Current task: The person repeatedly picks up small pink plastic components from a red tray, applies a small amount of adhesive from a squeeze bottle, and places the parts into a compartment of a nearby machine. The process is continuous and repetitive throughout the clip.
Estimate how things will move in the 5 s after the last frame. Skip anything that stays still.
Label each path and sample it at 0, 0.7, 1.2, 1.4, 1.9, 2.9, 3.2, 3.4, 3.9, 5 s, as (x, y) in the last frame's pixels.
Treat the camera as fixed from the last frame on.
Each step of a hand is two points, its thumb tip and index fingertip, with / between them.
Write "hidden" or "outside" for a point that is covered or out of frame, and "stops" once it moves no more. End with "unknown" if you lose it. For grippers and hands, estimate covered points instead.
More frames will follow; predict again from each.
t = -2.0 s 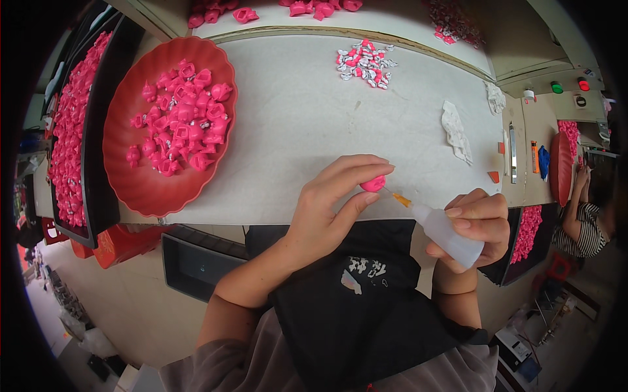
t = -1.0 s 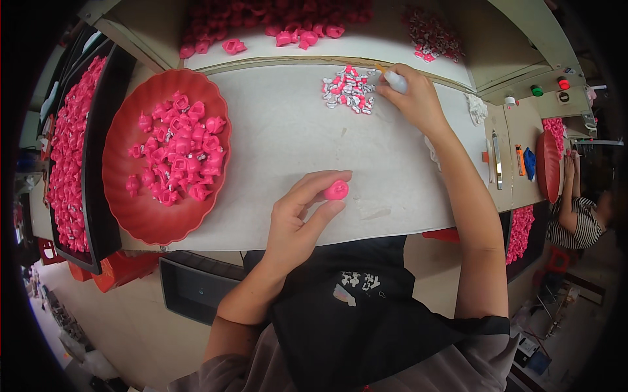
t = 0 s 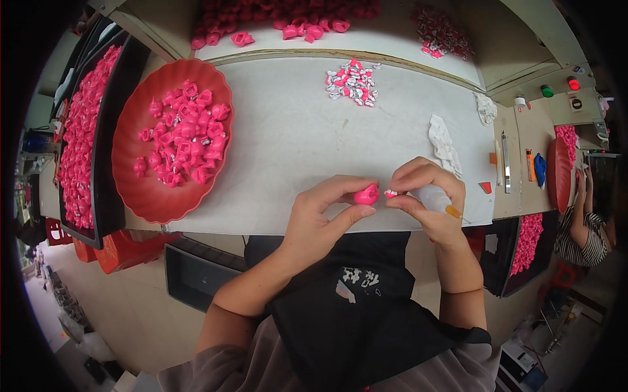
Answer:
translucent glue bottle with orange nozzle: (435, 199) (408, 223) (413, 229) (410, 226) (405, 236) (401, 229) (401, 216) (405, 220) (394, 196) (355, 208)
pink plastic toy shell: (366, 195) (365, 200) (374, 216) (374, 217) (371, 223) (368, 218) (356, 203) (354, 202) (370, 218) (316, 192)
small pink and white insert: (391, 194) hidden hidden hidden hidden hidden (368, 201) (365, 201) (374, 218) hidden
left hand: (370, 209)/(372, 183) (367, 210)/(376, 191) (372, 220)/(385, 208) (374, 219)/(386, 210) (371, 224)/(384, 216) (368, 226)/(377, 213) (361, 215)/(361, 190) (360, 212)/(358, 187) (364, 222)/(375, 204) (312, 196)/(316, 172)
right hand: (386, 202)/(395, 190) (372, 219)/(374, 194) (373, 232)/(372, 203) (372, 233)/(370, 201) (373, 238)/(365, 208) (364, 231)/(360, 201) (363, 212)/(366, 182) (369, 211)/(373, 185) (371, 219)/(362, 194) (326, 215)/(325, 171)

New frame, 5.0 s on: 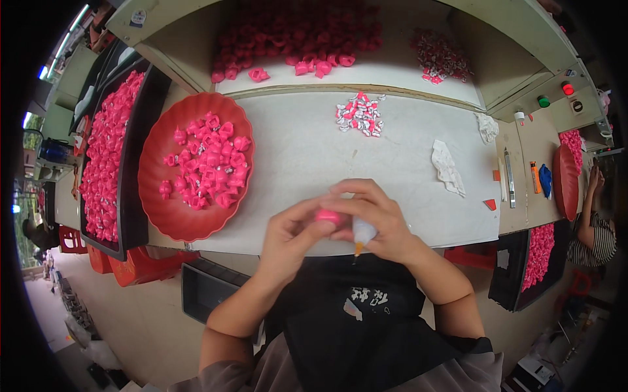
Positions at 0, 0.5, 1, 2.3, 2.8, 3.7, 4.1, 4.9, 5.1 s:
translucent glue bottle with orange nozzle: (363, 230) (525, 279) (542, 278) (485, 257) (459, 246) (470, 228) (431, 263) (423, 265) (424, 268)
pink plastic toy shell: hidden hidden hidden hidden hidden (361, 210) (364, 222) (369, 226) (370, 227)
left hand: (325, 220)/(328, 199) (374, 63)/(368, 36) (374, 12)/outside (393, 67)/(390, 60) (381, 82)/(380, 71) (364, 218)/(368, 190) (370, 236)/(375, 209) (370, 239)/(379, 214) (373, 241)/(381, 216)
right hand: (338, 237)/(336, 198) (501, 306)/(506, 285) (520, 302)/(525, 297) (468, 270)/(471, 245) (453, 258)/(456, 229) (470, 239)/(480, 213) (399, 281)/(440, 256) (393, 285)/(432, 259) (393, 286)/(433, 259)

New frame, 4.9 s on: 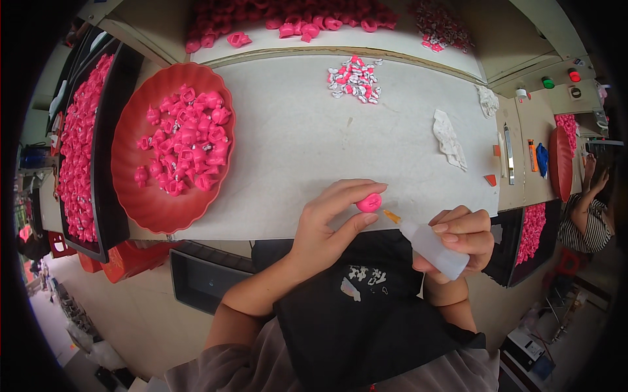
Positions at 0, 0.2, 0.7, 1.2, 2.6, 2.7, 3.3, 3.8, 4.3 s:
translucent glue bottle with orange nozzle: (435, 249) (435, 251) (457, 213) (396, 65) (440, 180) (441, 180) (421, 215) (421, 231) (419, 234)
pink plastic toy shell: (369, 203) (371, 204) (354, 192) (325, 181) (365, 198) (366, 198) (373, 206) (382, 220) (380, 226)
small pink and white insert: hidden hidden hidden hidden (399, 178) (399, 178) (377, 201) hidden hidden
left hand: (370, 217)/(379, 189) (373, 220)/(382, 192) (358, 207)/(365, 178) (333, 198)/(335, 168) (372, 213)/(378, 183) (373, 213)/(379, 183) (376, 222)/(385, 194) (385, 226)/(397, 209) (384, 231)/(396, 226)
right hand: (401, 271)/(444, 242) (401, 272)/(445, 241) (429, 224)/(462, 196) (389, 69)/(389, 56) (405, 179)/(404, 169) (404, 180)/(403, 170) (382, 211)/(384, 199) (383, 233)/(380, 208) (382, 239)/(377, 217)

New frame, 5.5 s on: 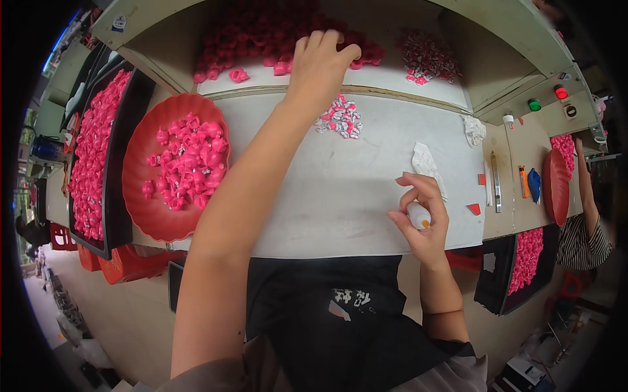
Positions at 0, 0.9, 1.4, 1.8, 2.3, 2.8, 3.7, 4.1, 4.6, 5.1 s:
translucent glue bottle with orange nozzle: (419, 216) (437, 242) (400, 267) (398, 270) (400, 265) (392, 119) (387, 232) (377, 249) (382, 257) (358, 250)
pink plastic toy shell: hidden (341, 218) (342, 228) (344, 229) (345, 229) (323, 211) (340, 222) (343, 228) (348, 244) (325, 238)
left hand: (342, 63)/(351, 54) (340, 230)/(348, 212) (343, 242)/(350, 220) (347, 243)/(353, 219) (345, 242)/(352, 220) (322, 224)/(326, 203) (345, 235)/(346, 215) (344, 237)/(351, 223) (348, 248)/(358, 241) (325, 241)/(336, 231)
right hand: (388, 215)/(403, 178) (419, 253)/(448, 232) (370, 278)/(405, 259) (369, 284)/(402, 261) (371, 280)/(405, 256) (376, 129)/(376, 118) (351, 224)/(350, 213) (345, 241)/(342, 220) (348, 255)/(345, 234) (325, 252)/(323, 232)

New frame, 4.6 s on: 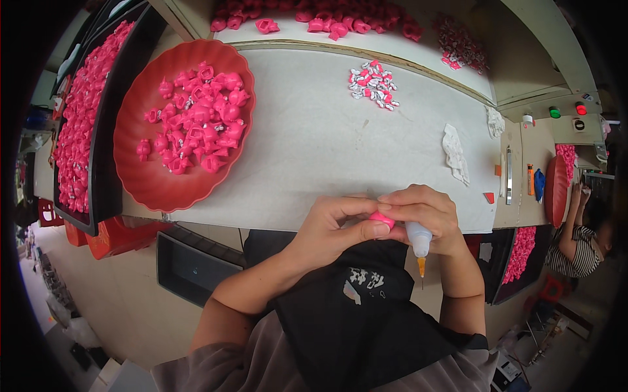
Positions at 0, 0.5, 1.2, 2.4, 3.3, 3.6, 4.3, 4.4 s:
translucent glue bottle with orange nozzle: (419, 237) (397, 228) (426, 187) (474, 233) (437, 251) (437, 250) (427, 114) (412, 106)
pink plastic toy shell: (382, 220) (360, 213) (175, 185) stops
pink plastic toy shell: hidden hidden hidden (372, 196) (377, 202) (364, 193) (332, 172) (332, 173)
left hand: (383, 226)/(391, 218) (359, 217)/(369, 207) (329, 83)/(321, 50) (373, 210)/(381, 184) (378, 215)/(387, 188) unknown
right hand: (380, 233)/(383, 210) (355, 228)/(358, 206) (390, 187)/(401, 149) (446, 250)/(481, 223) (403, 265)/(446, 243) (404, 264)/(446, 242) (410, 120)/(410, 101) (401, 108)/(401, 95)

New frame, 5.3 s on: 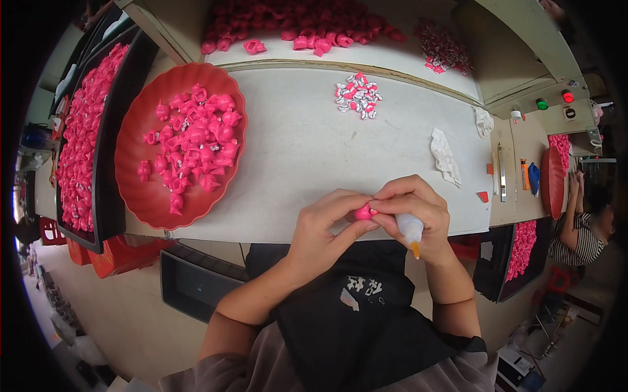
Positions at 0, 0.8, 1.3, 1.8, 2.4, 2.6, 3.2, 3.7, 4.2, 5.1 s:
translucent glue bottle with orange nozzle: (409, 226) (411, 242) (396, 237) (261, 226) (448, 208) (454, 212) (420, 202) (455, 239) (429, 254) (427, 257)
pink plastic toy shell: (363, 213) (376, 230) (359, 227) (211, 210) (193, 196) stops
pink plastic toy shell: hidden hidden hidden hidden hidden hidden (354, 174) (359, 198) (362, 206) (365, 209)
left hand: (372, 222)/(373, 200) (379, 237)/(385, 228) (365, 226)/(374, 223) (219, 220)/(213, 194) (393, 33)/(403, 19) (400, 37)/(406, 23) (346, 178)/(353, 162) (356, 215)/(362, 192) (360, 222)/(364, 197) (363, 221)/(367, 203)
right hand: (373, 218)/(374, 205) (374, 244)/(376, 218) (361, 241)/(361, 214) (256, 227)/(199, 197) (417, 205)/(432, 174) (427, 208)/(441, 182) (412, 214)/(422, 184) (438, 261)/(470, 227) (397, 271)/(438, 246) (392, 274)/(438, 250)

